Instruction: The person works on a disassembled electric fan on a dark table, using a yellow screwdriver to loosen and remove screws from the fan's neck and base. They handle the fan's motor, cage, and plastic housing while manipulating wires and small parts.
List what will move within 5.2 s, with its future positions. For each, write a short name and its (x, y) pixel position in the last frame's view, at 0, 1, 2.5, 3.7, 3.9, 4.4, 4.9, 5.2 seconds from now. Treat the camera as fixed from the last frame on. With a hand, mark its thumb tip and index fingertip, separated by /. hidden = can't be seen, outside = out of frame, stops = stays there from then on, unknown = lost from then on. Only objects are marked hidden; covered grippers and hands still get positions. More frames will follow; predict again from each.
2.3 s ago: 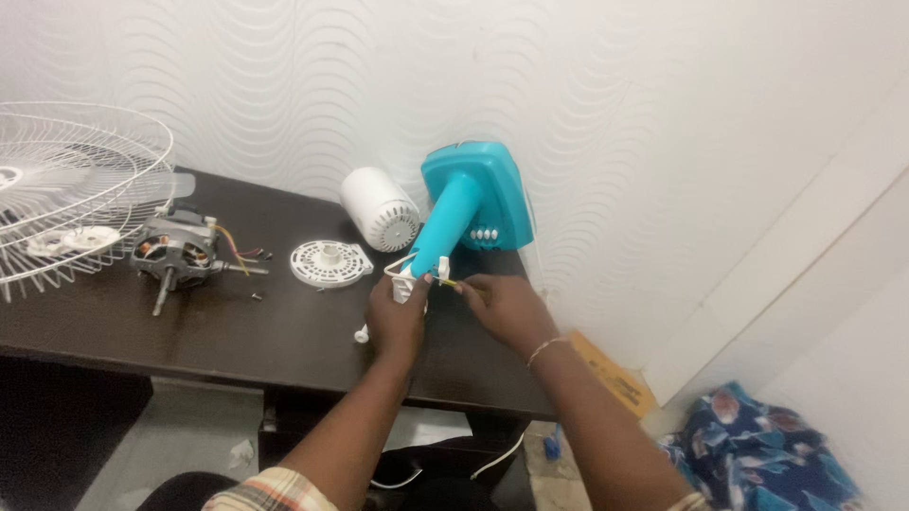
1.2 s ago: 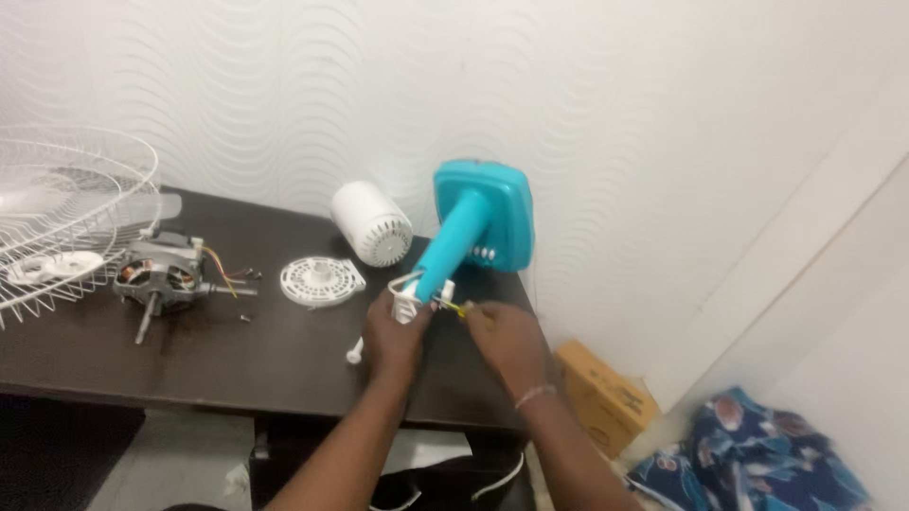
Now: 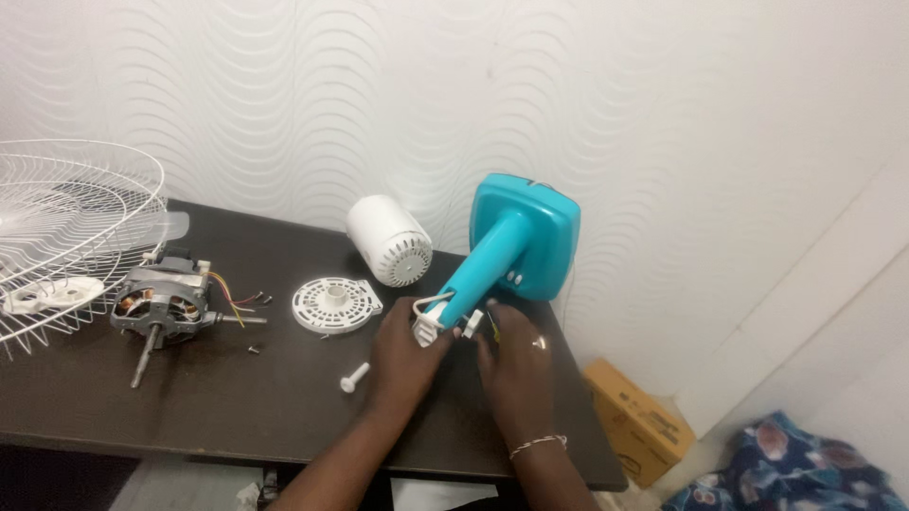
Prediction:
left hand: (458, 333)/(429, 312) (458, 341)/(421, 316) (464, 345)/(422, 322) (460, 343)/(385, 268) (458, 346)/(384, 273) (458, 337)/(392, 274) (454, 338)/(399, 266) (453, 338)/(403, 267)
right hand: (478, 338)/(494, 305) (466, 351)/(487, 311) (475, 356)/(488, 354) (472, 356)/(488, 359) (466, 365)/(475, 318) (476, 351)/(479, 317) (470, 357)/(483, 299) (483, 351)/(490, 301)

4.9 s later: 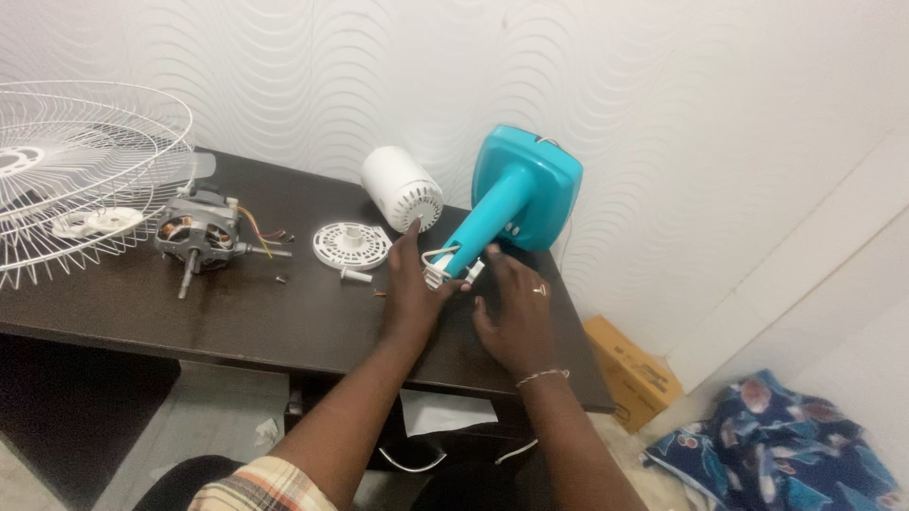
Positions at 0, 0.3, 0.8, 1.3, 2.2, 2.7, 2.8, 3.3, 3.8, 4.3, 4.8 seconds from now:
right hand: (482, 303)/(496, 246) (494, 298)/(502, 250) (492, 305)/(499, 248) (492, 301)/(512, 242) (482, 307)/(506, 245) (481, 301)/(497, 249) (480, 308)/(483, 253) (480, 308)/(499, 254) (482, 306)/(499, 250) (478, 308)/(483, 257) (479, 309)/(483, 283)

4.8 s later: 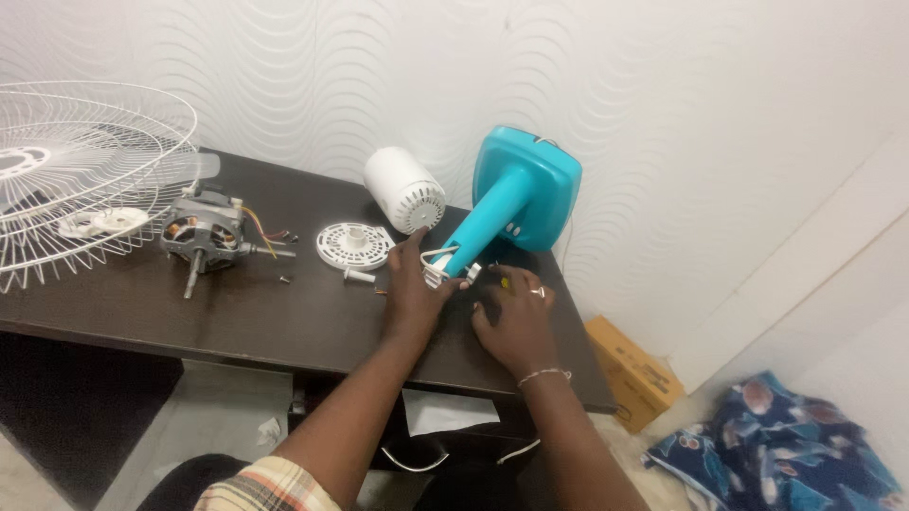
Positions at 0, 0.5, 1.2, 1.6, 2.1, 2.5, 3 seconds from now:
teal fan base with neck: (510, 196) (518, 200) (523, 199) (533, 205) (548, 215) stops
left hand: (465, 285)/(421, 229) (476, 297)/(448, 246) (472, 293)/(454, 257) (472, 299)/(460, 261) (483, 309)/(474, 271) stops
right hand: (479, 309)/(483, 283) (482, 294)/(490, 279) (482, 295)/(492, 271) (497, 283)/(490, 297) (501, 291)/(506, 290) (512, 295)/(512, 284) (500, 300)/(513, 290)

